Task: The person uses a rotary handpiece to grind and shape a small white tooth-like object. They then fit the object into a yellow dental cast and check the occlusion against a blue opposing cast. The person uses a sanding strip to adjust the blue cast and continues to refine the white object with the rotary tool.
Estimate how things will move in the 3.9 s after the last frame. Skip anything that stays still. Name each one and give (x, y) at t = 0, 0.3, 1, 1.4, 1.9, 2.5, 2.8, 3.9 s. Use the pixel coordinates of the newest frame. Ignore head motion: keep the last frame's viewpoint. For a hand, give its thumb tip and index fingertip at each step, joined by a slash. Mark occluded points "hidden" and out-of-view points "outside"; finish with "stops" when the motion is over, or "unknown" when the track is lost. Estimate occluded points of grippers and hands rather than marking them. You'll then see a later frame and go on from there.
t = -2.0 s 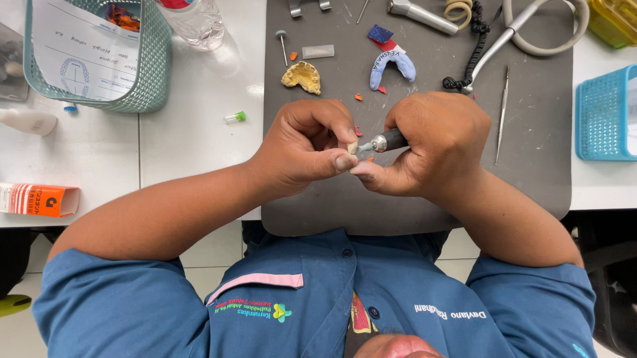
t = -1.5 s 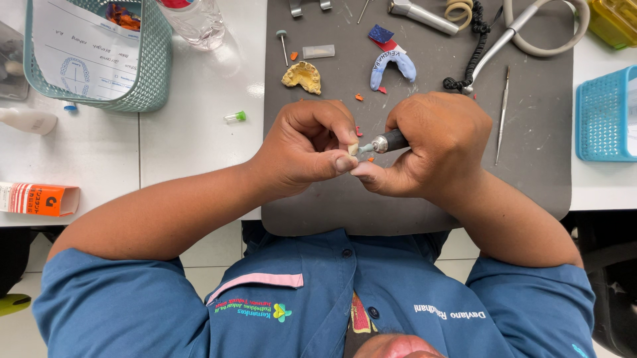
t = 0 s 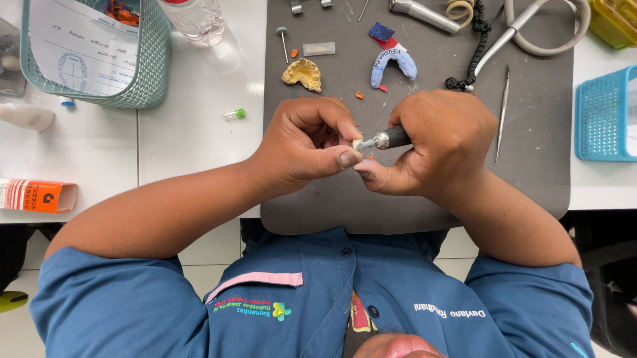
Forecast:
black rotary handpiece: (398, 136) (399, 136) (399, 137) (399, 138) (418, 170) (417, 175) (411, 133) (395, 137)
small white tooth-like piece: (356, 144) (357, 145) (357, 145) (358, 144) (362, 145) (366, 154) (356, 150) (351, 145)
right hand: (347, 161)/(407, 137) (346, 161)/(406, 136) (347, 162)/(408, 137) (350, 160)/(407, 134) (368, 157)/(371, 129) (375, 158)/(372, 140) (357, 165)/(407, 127) (343, 159)/(400, 135)

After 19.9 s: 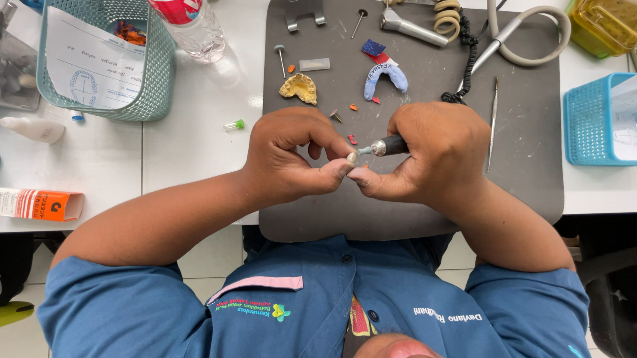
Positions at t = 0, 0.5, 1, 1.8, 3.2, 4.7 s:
black rotary handpiece: (395, 144) (391, 149) (391, 150) (391, 151) (402, 109) (412, 112)
small white tooth-like piece: (352, 157) (351, 159) (351, 159) (351, 164) (335, 105) hidden
left hand: (345, 167)/(340, 158) (345, 169)/(342, 157) (346, 169)/(342, 158) (342, 172)/(342, 163) (333, 110)/(321, 101) (303, 97)/(301, 73)
right hand: (346, 169)/(403, 145) (344, 172)/(399, 146) (343, 171)/(400, 149) (343, 176)/(402, 150) (406, 131)/(402, 111) (384, 72)/(380, 61)

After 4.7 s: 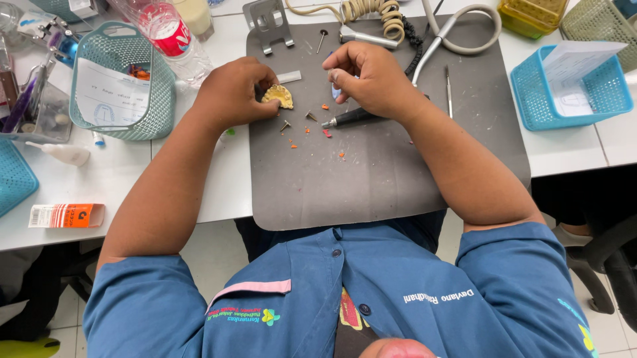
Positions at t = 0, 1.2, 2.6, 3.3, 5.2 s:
yellow dental cast: (278, 95) (289, 87) (297, 54) (303, 66) (301, 68)
left hand: (275, 107)/(271, 88) (287, 97)/(274, 89) (296, 60)/(282, 52) (302, 74)/(288, 64) (301, 73)/(288, 64)
right hand: (332, 74)/(328, 68) (421, 62)/(415, 50) (450, 22)/(453, 21) (487, 20)/(487, 16) (441, 16)/(440, 11)

